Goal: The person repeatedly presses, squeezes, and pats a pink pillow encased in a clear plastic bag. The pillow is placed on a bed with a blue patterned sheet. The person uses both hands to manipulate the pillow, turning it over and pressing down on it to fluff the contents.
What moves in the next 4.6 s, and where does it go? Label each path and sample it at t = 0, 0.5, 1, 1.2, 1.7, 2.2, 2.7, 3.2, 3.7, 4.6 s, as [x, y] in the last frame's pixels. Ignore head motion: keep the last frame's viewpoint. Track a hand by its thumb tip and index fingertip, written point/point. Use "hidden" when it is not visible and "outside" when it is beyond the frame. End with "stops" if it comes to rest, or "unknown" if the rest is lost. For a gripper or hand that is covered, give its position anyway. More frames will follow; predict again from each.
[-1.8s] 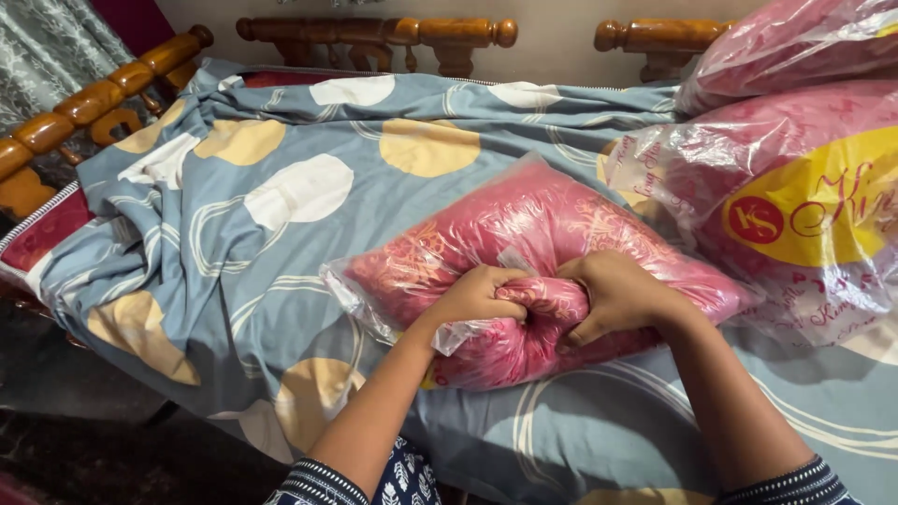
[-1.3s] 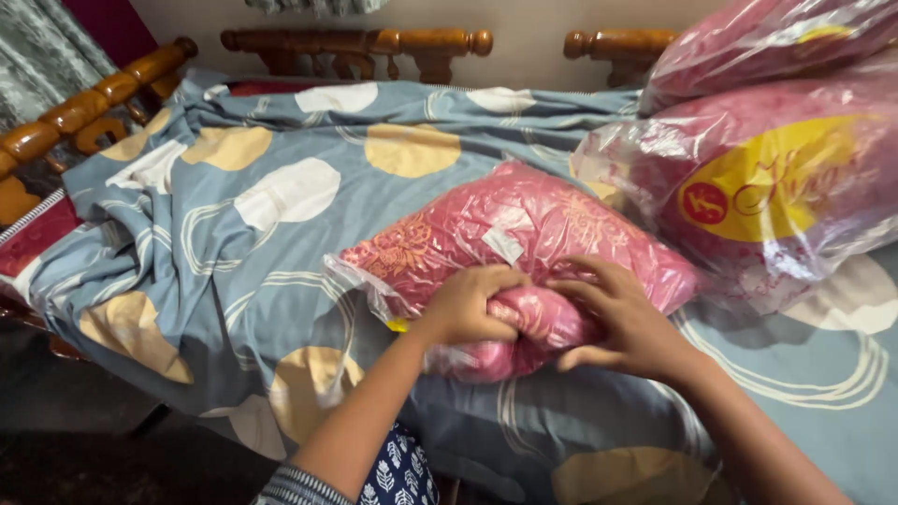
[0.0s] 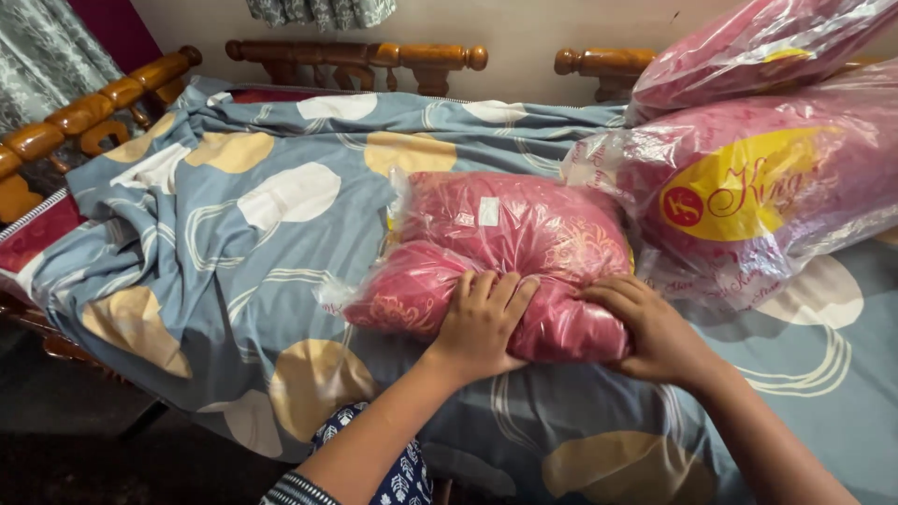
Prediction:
small square pink pillow in clear plastic bag: [498, 264] [501, 251] [506, 241] [507, 240] [509, 258] [517, 287] [488, 294] [513, 300] [514, 292] [511, 259]
left hand: [529, 362]/[534, 280] [535, 312]/[524, 268] [532, 270]/[535, 248] [533, 277]/[537, 245] [539, 349]/[539, 287] [482, 355]/[514, 312] [388, 314]/[403, 278] [402, 296]/[401, 241] [497, 404]/[505, 288] [491, 275]/[496, 256]
right hand: [601, 355]/[583, 295] [589, 283]/[566, 265] [598, 260]/[559, 253] [604, 264]/[561, 253] [599, 348]/[594, 296] [575, 411]/[579, 351] [619, 322]/[617, 297] [589, 425]/[608, 343] [558, 407]/[538, 288] [565, 284]/[534, 258]

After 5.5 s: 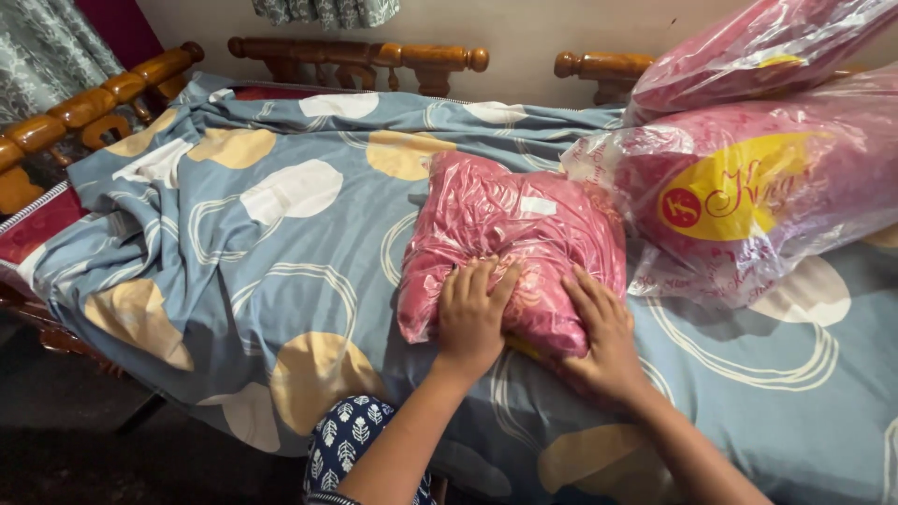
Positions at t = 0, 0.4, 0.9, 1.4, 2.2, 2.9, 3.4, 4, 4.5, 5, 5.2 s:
small square pink pillow in clear plastic bag: [516, 255] [515, 283] [513, 281] [515, 281] [515, 280] [555, 292] [555, 291] [537, 301] [529, 304] stops
left hand: [493, 306]/[518, 261] [397, 274]/[402, 235] [459, 275]/[445, 230] [495, 284]/[490, 244] [456, 268]/[438, 230] [411, 248]/[398, 249] [406, 250]/[405, 257] [354, 298]/[359, 308] [373, 242]/[375, 238] [493, 265]/[486, 222] [452, 258]/[428, 228]
right hand: [556, 360]/[567, 279] [484, 475]/[477, 381] [570, 330]/[588, 267] [566, 332]/[582, 275] [554, 316]/[567, 260] [664, 288]/[684, 240] [561, 352]/[570, 285] [618, 331]/[601, 284] [526, 386]/[522, 315] [511, 422]/[487, 373] [510, 428]/[485, 382]

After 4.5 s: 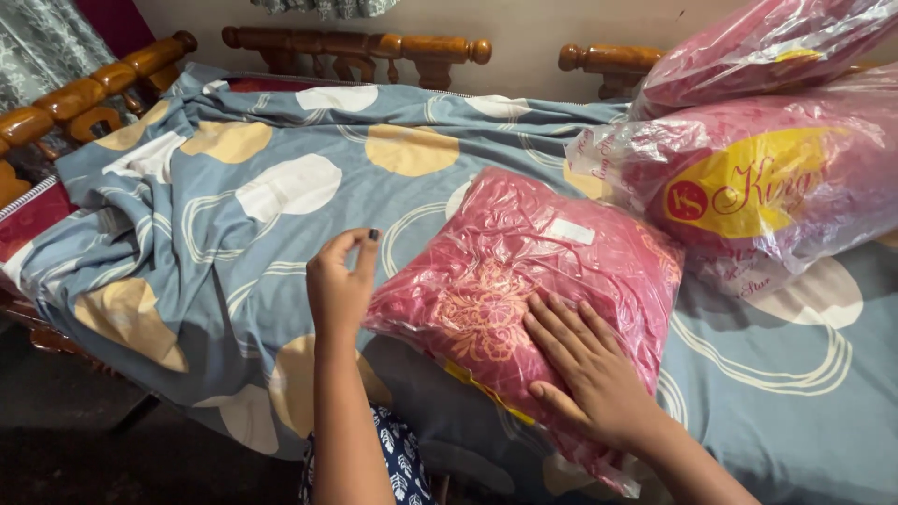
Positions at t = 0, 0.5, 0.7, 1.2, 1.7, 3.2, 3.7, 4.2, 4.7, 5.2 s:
small square pink pillow in clear plastic bag: [536, 302] [541, 300] [535, 304] [539, 303] [540, 303] [529, 305] [529, 300] [508, 286] stops
left hand: [374, 235]/[375, 231] [497, 259]/[490, 215] [455, 251]/[430, 220] [387, 244]/[383, 231] [552, 310]/[529, 242] [525, 296]/[495, 236] [581, 323]/[556, 251] [434, 322]/[483, 277] [535, 294]/[508, 233] [541, 285]/[525, 228]
right hand: [532, 386]/[528, 312] [515, 422]/[491, 372] [515, 429]/[490, 381] [555, 339]/[562, 275] [573, 339]/[582, 270] [578, 326]/[585, 266] [567, 334]/[576, 272] [574, 344]/[586, 310] [652, 328]/[669, 281] [545, 363]/[565, 295]

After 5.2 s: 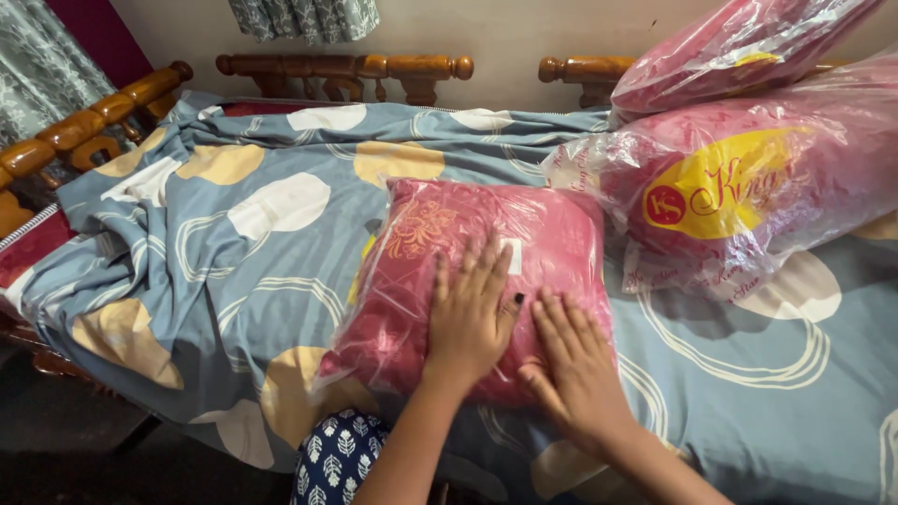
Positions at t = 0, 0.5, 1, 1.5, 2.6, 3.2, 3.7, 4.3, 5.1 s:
left hand: [516, 292]/[498, 238] [526, 292]/[512, 245] [491, 288]/[461, 240] [461, 273]/[416, 224] [476, 279]/[451, 238] [476, 281]/[450, 239] [480, 287]/[458, 247] [363, 267]/[353, 258] [346, 262]/[369, 251]
right hand: [523, 369]/[540, 301] [533, 332]/[540, 275] [552, 337]/[569, 265] [537, 339]/[545, 280] [523, 336]/[535, 273] [517, 281]/[527, 232] [495, 236]/[512, 196] [440, 237]/[448, 208] [375, 285]/[388, 232]

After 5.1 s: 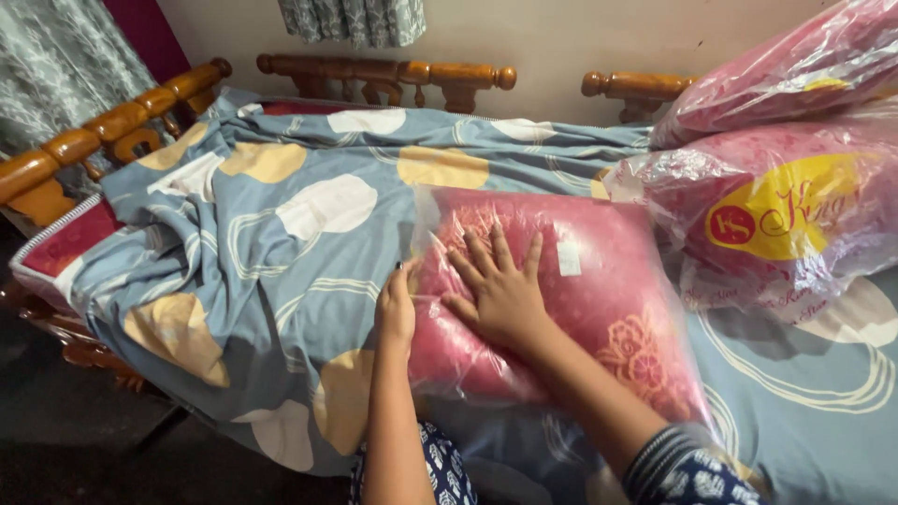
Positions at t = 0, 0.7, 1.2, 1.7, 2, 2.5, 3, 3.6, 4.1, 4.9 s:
left hand: [399, 270]/[420, 259] [436, 269]/[421, 260] [466, 278]/[433, 238] [521, 297]/[494, 256] [533, 291]/[501, 246] [522, 252]/[505, 216] [529, 247]/[507, 214] [503, 229]/[484, 208] [516, 214]/[487, 194] [542, 252]/[514, 218]
right hand: [438, 293]/[451, 241] [536, 290]/[550, 239] [538, 313]/[555, 262] [557, 273]/[569, 222] [541, 264]/[555, 225] [539, 270]/[556, 230] [538, 240]/[550, 209] [534, 237]/[533, 213] [544, 241]/[555, 215] [552, 272]/[565, 233]

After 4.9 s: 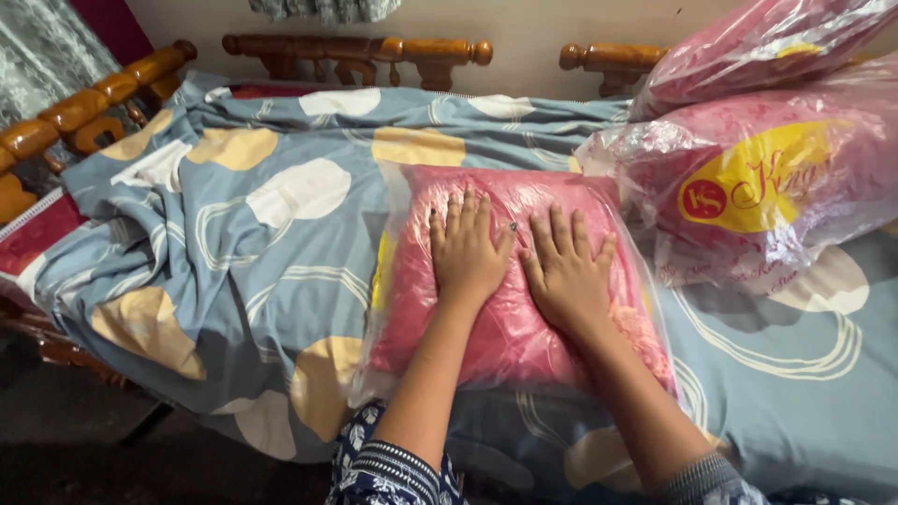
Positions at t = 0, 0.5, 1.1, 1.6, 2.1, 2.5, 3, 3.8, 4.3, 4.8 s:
small square pink pillow in clear plastic bag: [512, 276] [513, 277] [511, 273] [512, 270] [511, 266] [520, 267] [516, 271] [439, 192] [534, 274] [542, 281]
left hand: [511, 229]/[483, 195] [499, 253]/[472, 211] [505, 249]/[472, 198] [518, 280]/[509, 247] [352, 257]/[386, 247] [393, 257]/[396, 250] [455, 266]/[422, 234] [365, 267]/[351, 244] [416, 263]/[421, 259] [547, 293]/[515, 237]
right hand: [521, 249]/[533, 209] [519, 253]/[532, 213] [513, 286]/[534, 233] [528, 276]/[533, 226] [460, 285]/[458, 258] [421, 319]/[468, 284] [536, 375]/[527, 327] [691, 287]/[680, 269] [750, 269]/[736, 265] [601, 337]/[613, 273]

